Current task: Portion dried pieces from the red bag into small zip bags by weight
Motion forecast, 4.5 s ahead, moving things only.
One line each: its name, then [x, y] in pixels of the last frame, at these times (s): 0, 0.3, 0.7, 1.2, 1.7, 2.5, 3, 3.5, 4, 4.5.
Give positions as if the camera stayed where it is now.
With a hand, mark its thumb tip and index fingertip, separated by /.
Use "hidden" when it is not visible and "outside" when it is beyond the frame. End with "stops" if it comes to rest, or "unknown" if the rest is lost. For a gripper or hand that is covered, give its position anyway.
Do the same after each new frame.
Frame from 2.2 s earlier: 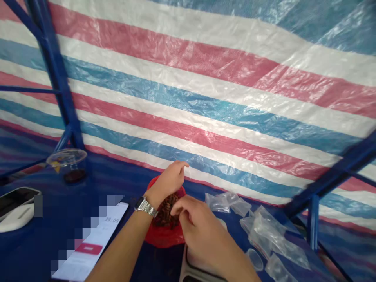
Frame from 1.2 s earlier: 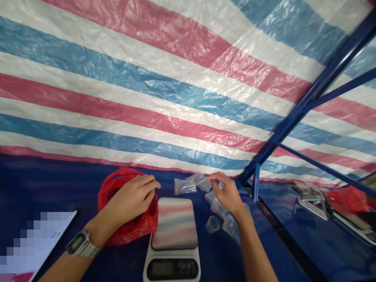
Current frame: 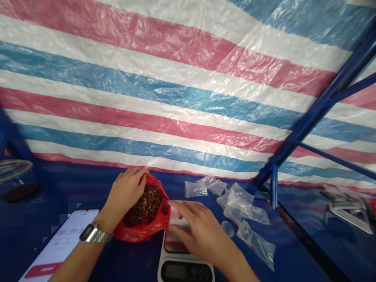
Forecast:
red plastic bag of dried pieces: [143, 210] [141, 207] [141, 201] [145, 194] [131, 199] stops
small clear plastic cup: [227, 230] [227, 230] [227, 230] [227, 230] [227, 230] [227, 230] [227, 230] [227, 230] [217, 216] [146, 180]
small clear zip bag: [196, 189] [196, 189] [196, 189] [196, 189] [196, 189] [195, 189] [174, 179] [168, 184] [123, 168] [116, 165]
left hand: [143, 176]/[148, 173] [134, 168]/[137, 166] [119, 164]/[122, 158] [126, 166]/[126, 156] [167, 190]/[177, 186] [170, 186]/[176, 189] [174, 183]/[171, 168] [166, 174]/[168, 168] [131, 160]/[125, 157] [110, 160]/[115, 155]
right hand: [172, 228]/[167, 206] [170, 219]/[166, 221] [184, 202]/[179, 200] [216, 189]/[210, 188] [225, 229]/[218, 218] [194, 185]/[191, 184] [172, 179]/[172, 182] [184, 184]/[180, 181] [217, 224]/[214, 208] [160, 183]/[153, 175]

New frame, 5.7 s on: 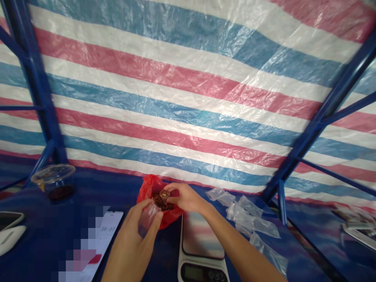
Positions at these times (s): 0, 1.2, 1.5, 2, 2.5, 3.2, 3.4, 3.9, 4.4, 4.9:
small clear plastic cup: [164, 196] [177, 175] [175, 180] [170, 185] [165, 192] [173, 176] [173, 173] [170, 185] [169, 195] hidden
small clear zip bag: [150, 215] [168, 185] [155, 178] [149, 179] [157, 181] [167, 183] [166, 182] [153, 179] [153, 181] [152, 185]
left hand: [159, 212]/[152, 202] [173, 185]/[171, 173] [158, 172]/[153, 167] [146, 174]/[142, 169] unknown
right hand: [166, 201]/[161, 195] [178, 180]/[169, 172] [175, 184]/[170, 179] [163, 204]/[158, 204] [168, 195]/[162, 193] [178, 177]/[167, 174] [178, 176]/[169, 170] [176, 200]/[167, 199] [175, 195]/[171, 193] [173, 196]/[166, 196]

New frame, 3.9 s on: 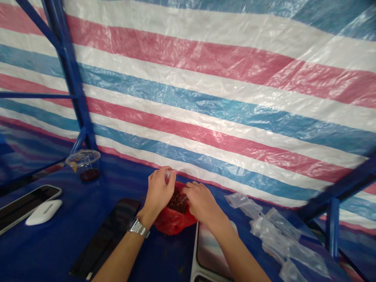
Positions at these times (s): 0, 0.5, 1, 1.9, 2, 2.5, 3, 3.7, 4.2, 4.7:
small clear plastic cup: [187, 185] [184, 194] hidden hidden hidden [180, 205] [202, 178] [193, 182] stops
small clear zip bag: [169, 175] [169, 178] [167, 182] [166, 182] [165, 182] [166, 183] [184, 180] [184, 186] [173, 177] [168, 177]
left hand: [173, 173]/[172, 171] [170, 171]/[172, 173] [165, 170]/[167, 171] [159, 173]/[165, 170] [159, 173]/[165, 171] [161, 171]/[165, 166] [186, 183]/[186, 171] [191, 189]/[192, 176] [182, 176]/[177, 165] [177, 169]/[169, 159]
right hand: [191, 201]/[182, 198] [190, 195]/[186, 192] [188, 196]/[181, 194] [183, 211]/[171, 210] [180, 211]/[171, 209] [175, 216]/[167, 207] [201, 185]/[195, 176] [198, 184]/[182, 174] [194, 188]/[186, 180] [191, 195]/[186, 193]

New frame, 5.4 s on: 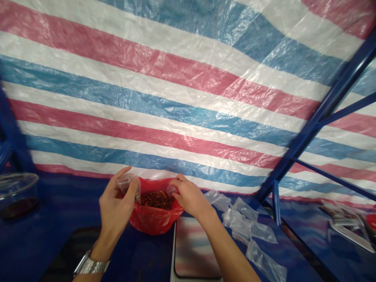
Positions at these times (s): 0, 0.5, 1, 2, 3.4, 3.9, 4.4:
red plastic bag of dried pieces: [156, 207] [158, 214] [157, 217] stops
small clear plastic cup: [172, 190] [169, 197] [169, 199] hidden [168, 187] [165, 198] [159, 207]
small clear zip bag: [130, 186] [149, 193] [144, 195] [143, 195] [156, 197] [142, 190] [140, 197]
left hand: [139, 177]/[130, 167] [158, 191]/[157, 182] [150, 184]/[146, 178] [147, 187]/[143, 178] [163, 195]/[159, 182] [150, 187]/[145, 176] [141, 190]/[137, 181]
right hand: [177, 193]/[170, 190] [176, 199]/[169, 197] [170, 201]/[169, 197] [165, 211]/[153, 210] [171, 188]/[165, 181] [169, 203]/[164, 200] [162, 214]/[153, 216]

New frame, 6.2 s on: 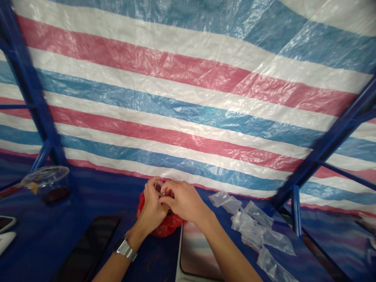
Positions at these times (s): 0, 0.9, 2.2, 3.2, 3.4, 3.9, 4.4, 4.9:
small clear plastic cup: [167, 190] [167, 208] [167, 208] [167, 208] [167, 208] [167, 208] [167, 208] hidden
small clear zip bag: [159, 187] [168, 183] [169, 195] [171, 193] [172, 193] [171, 196] [206, 239] [207, 236]
left hand: [167, 196]/[159, 178] [165, 188]/[165, 179] [155, 199]/[166, 181] [166, 199]/[167, 178] [164, 190]/[164, 185] [167, 188]/[169, 188] [162, 191]/[167, 190] [183, 219]/[179, 214]
right hand: [162, 197]/[162, 196] [169, 181]/[170, 181] [169, 190]/[164, 182] [171, 191]/[170, 189] [173, 189]/[173, 188] [176, 193]/[172, 186] [208, 222]/[203, 218] [206, 217]/[202, 215]

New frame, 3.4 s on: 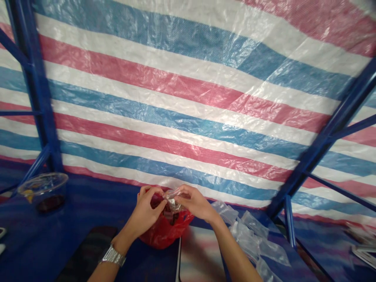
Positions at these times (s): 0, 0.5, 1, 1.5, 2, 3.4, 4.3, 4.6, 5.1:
small clear zip bag: [172, 201] [172, 204] [205, 248] [206, 246] [205, 244] [205, 236] [196, 231] [197, 230] [197, 226]
left hand: [164, 198]/[164, 193] [168, 196]/[169, 196] [162, 198]/[167, 198] [182, 227]/[179, 222] [172, 198]/[170, 199] [194, 222]/[194, 217] [196, 218]/[196, 221] [197, 220]/[197, 222] [197, 219]/[197, 224]
right hand: [173, 197]/[174, 196] [177, 201]/[172, 194] [208, 230]/[202, 226] [205, 226]/[201, 223] [212, 213]/[206, 209] [207, 216]/[206, 220] [205, 216]/[205, 204] [204, 216]/[205, 204] [202, 219]/[203, 203]

